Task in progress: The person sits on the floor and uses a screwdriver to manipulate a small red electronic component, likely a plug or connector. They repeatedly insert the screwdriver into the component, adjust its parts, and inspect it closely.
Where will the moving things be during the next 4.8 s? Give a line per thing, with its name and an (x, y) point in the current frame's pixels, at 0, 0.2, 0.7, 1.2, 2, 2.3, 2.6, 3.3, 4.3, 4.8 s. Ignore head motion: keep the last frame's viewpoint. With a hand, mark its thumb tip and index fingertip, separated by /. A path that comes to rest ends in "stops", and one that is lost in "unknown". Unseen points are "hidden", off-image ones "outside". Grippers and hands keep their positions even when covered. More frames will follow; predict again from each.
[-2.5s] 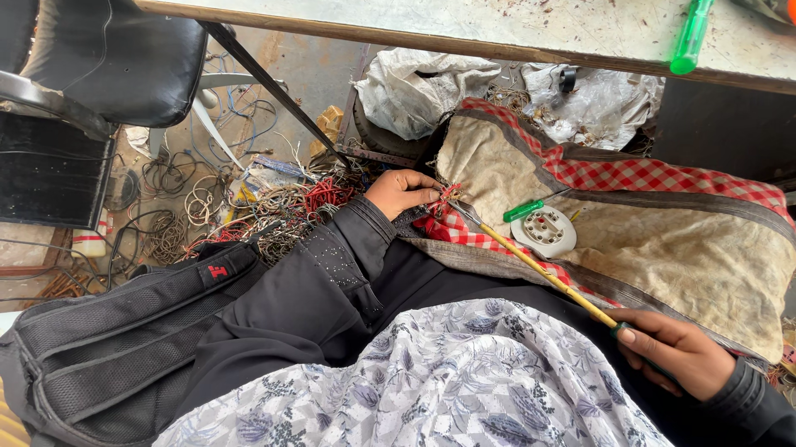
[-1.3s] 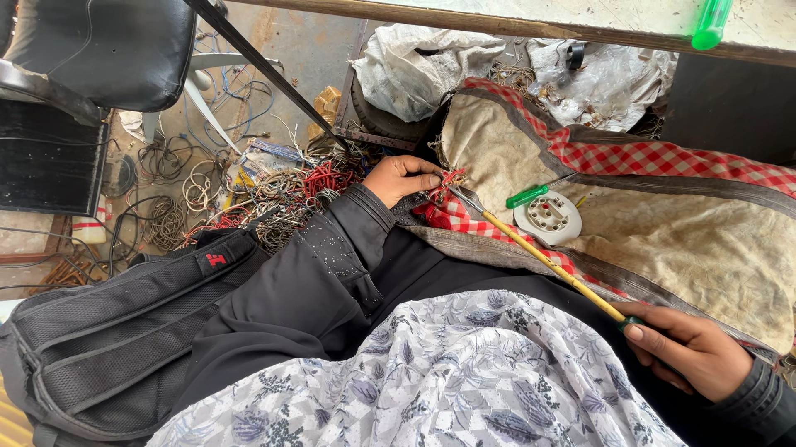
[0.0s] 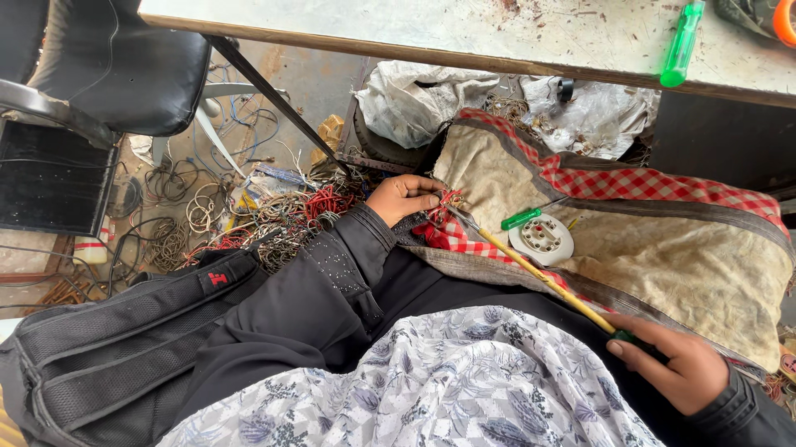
long yellow-shaft screwdriver with green handle: (567, 296) (568, 303) (566, 298) (584, 275) (532, 16) (538, 9) (583, 25) stops
small red electrical component: (448, 204) (447, 207) (451, 208) (446, 203) (435, 182) (402, 121) (472, 152) (583, 232) (556, 281) (497, 242)
left hand: (435, 201)/(441, 193) (436, 206)/(441, 200) (438, 206)/(442, 198) (429, 194)/(439, 185) (433, 200)/(434, 168) (402, 143)/(399, 118) (452, 172)/(468, 153) (543, 237)/(567, 219) (529, 260)/(538, 238) (481, 232)/(491, 216)
right hand: (613, 348)/(605, 312) (624, 341)/(606, 330) (613, 358)/(608, 316) (644, 347)/(642, 307) (600, 61)/(590, 30) (617, 72)/(604, 42) (560, 154)/(565, 105) (610, 256)/(625, 204) (558, 301)/(568, 297) (503, 300)/(502, 266)

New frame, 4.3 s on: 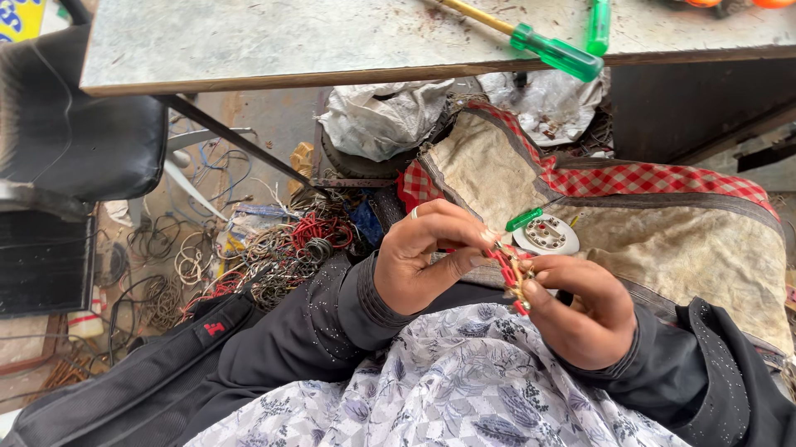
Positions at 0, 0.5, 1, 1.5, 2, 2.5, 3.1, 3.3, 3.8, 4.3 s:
small red electrical component: (511, 274) (452, 246) (457, 249) (457, 279) (453, 319) (453, 297) (449, 275) (446, 267) (456, 285) (444, 255)
left hand: (481, 259)/(483, 237) (436, 238)/(444, 221) (443, 252)/(458, 231) (454, 266)/(479, 248) (464, 310)/(487, 317) (461, 284)/(488, 279) (444, 258)/(470, 248) (445, 257)/(466, 241) (444, 254)/(460, 224) (440, 241)/(453, 230)
right hand: (521, 292)/(525, 288) (468, 300)/(458, 268) (475, 282)/(470, 252) (500, 250)/(484, 235) (497, 290)/(489, 274) (511, 277)/(496, 262) (492, 294)/(475, 278) (487, 295)/(472, 278) (500, 261)/(482, 247) (488, 249)/(473, 239)

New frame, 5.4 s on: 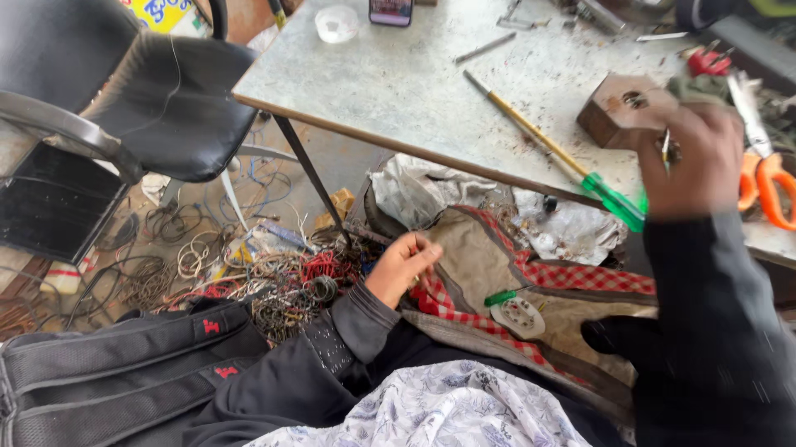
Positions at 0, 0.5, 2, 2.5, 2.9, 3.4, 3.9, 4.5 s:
round white electrical fitting: (517, 317) (517, 317) (601, 258) (729, 307) (677, 362) outside outside (711, 444)
thin green tester screwdriver: (505, 297) (505, 297) (617, 274) (762, 335) (713, 383) outside outside outside
beige cloth mat with red checkered borders: (553, 317) (560, 310) (542, 300) (538, 313) (520, 321) (533, 314) (598, 252) (506, 331)
left hand: (435, 249)/(434, 253) (462, 233)/(450, 218) (426, 327)/(431, 311) (391, 363)/(395, 353) (402, 371)/(407, 359) (377, 362)/(384, 340) (418, 173)/(434, 158) (383, 344)/(388, 332)
right hand: (641, 144)/(646, 138) (543, 342)/(544, 314) (605, 277)/(625, 246) (743, 336)/(763, 280) (687, 376)/(704, 320) outside/(658, 401) outside (705, 426)/(723, 403)

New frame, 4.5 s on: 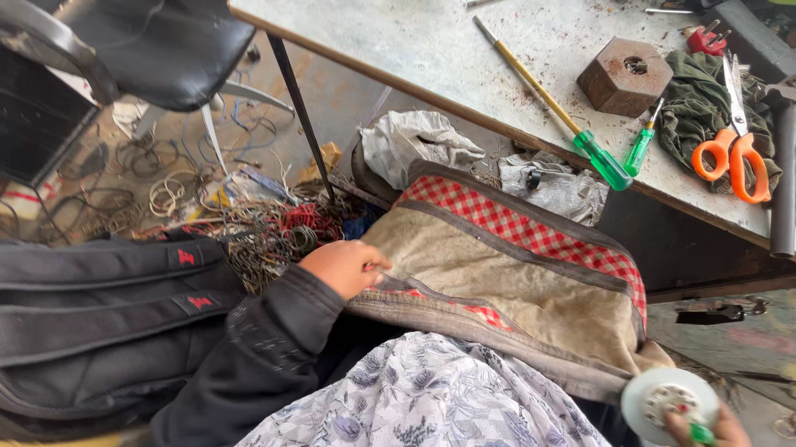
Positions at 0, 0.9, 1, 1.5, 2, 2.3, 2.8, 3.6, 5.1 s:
round white electrical fitting: (669, 405) (676, 417) (677, 419) (681, 427) (681, 419) (678, 430) outside outside (466, 261)
thin green tester screwdriver: (701, 435) outside outside outside outside outside outside outside (515, 318)
beige cloth mat with red checkered borders: (504, 283) (499, 310) (502, 314) (518, 295) (527, 298) (527, 304) (536, 308) (549, 291) (516, 292)
left hand: (377, 283)/(384, 272) (422, 360)/(429, 358) (421, 341)/(422, 337) (426, 319)/(425, 313) (426, 323)/(427, 318) (428, 323)/(430, 320) (429, 325)/(432, 323) (436, 316)/(441, 316) (449, 250)/(451, 248)
right hand: (662, 391)/(681, 372) (651, 359)/(664, 351) (656, 359)/(668, 353) (684, 426)/(688, 415) (688, 432)/(700, 413) (685, 442)/(706, 424) outside outside (528, 323)/(521, 307)

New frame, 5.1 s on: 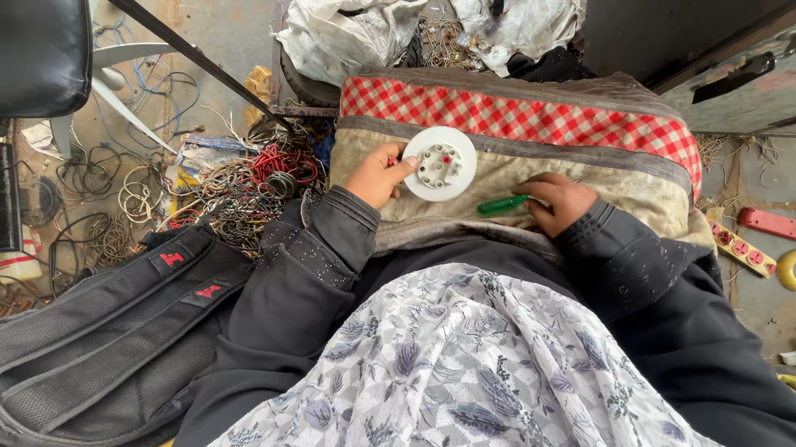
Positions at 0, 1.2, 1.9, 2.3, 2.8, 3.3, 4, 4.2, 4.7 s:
small red electrical component: hidden (422, 228) (474, 158) (472, 161) (421, 189) (423, 185) (413, 188) (409, 194) (411, 200)
round white electrical fitting: (439, 163) hidden (426, 216) stops
thin green tester screwdriver: (512, 202) (481, 207) stops
left hand: (414, 160)/(417, 155) (434, 241)/(443, 196) (373, 195)/(389, 190) (295, 161)/(321, 145) (410, 234)/(402, 179) (399, 207)/(411, 174) (389, 201)/(411, 164) (386, 197)/(408, 163) (411, 219)/(397, 188)
right hand: (528, 201)/(515, 187) (442, 232)/(431, 208) (495, 153)/(485, 140) (490, 149)/(468, 132) (447, 192)/(436, 157) (459, 183)/(444, 158) (456, 194)/(449, 166) (437, 209)/(436, 193) (434, 211)/(435, 201)

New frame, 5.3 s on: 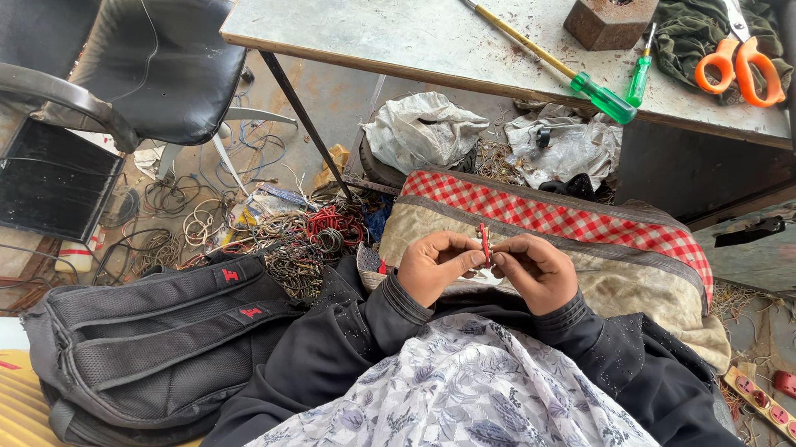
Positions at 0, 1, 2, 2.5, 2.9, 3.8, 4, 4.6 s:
small red electrical component: (485, 245) (486, 255) (466, 232) (462, 227) (479, 239) (479, 262) (479, 279) (484, 260)
short green screwdriver with yellow collar: (642, 70) (642, 70) (646, 72) (588, 207) (524, 288) (534, 298) (538, 305) (541, 294)
left hand: (476, 257)/(479, 250) (475, 256)/(482, 254) (448, 225)/(459, 224) (442, 228)/(452, 224) (461, 240)/(472, 234) (466, 264)/(473, 258) (473, 281)/(478, 276) (475, 261)/(480, 258)
right hand: (500, 259)/(497, 252) (497, 265)/(498, 254) (633, 83)/(669, 91) (602, 222)/(595, 221) (546, 295)/(512, 298) (556, 298)/(521, 312) (556, 309)/(525, 319) (543, 319)/(540, 290)

